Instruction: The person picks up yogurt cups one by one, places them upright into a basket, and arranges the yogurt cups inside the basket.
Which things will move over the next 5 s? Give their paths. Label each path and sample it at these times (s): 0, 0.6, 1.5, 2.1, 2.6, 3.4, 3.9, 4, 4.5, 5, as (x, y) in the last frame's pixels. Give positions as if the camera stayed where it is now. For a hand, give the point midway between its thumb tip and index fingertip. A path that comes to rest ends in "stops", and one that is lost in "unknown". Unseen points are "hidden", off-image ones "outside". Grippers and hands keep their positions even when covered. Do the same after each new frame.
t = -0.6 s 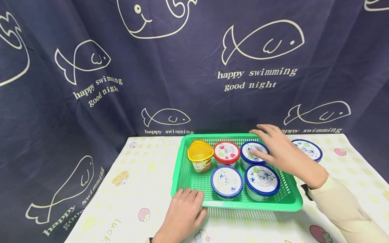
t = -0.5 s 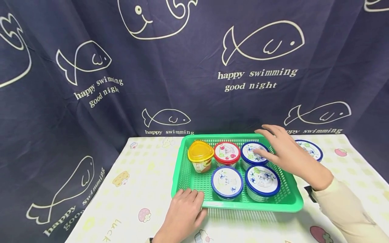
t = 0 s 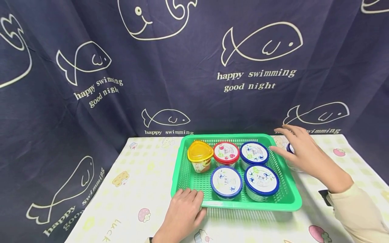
white yogurt cup with blue-rimmed lid: (300, 154) (299, 155) (299, 155) (301, 155) (306, 152) (298, 147) (266, 145) (260, 144) (228, 147) (210, 154)
right hand: (278, 140) (298, 145) (300, 151) (302, 150) (306, 145) (297, 143) (264, 143) (258, 143) (227, 146) (209, 154)

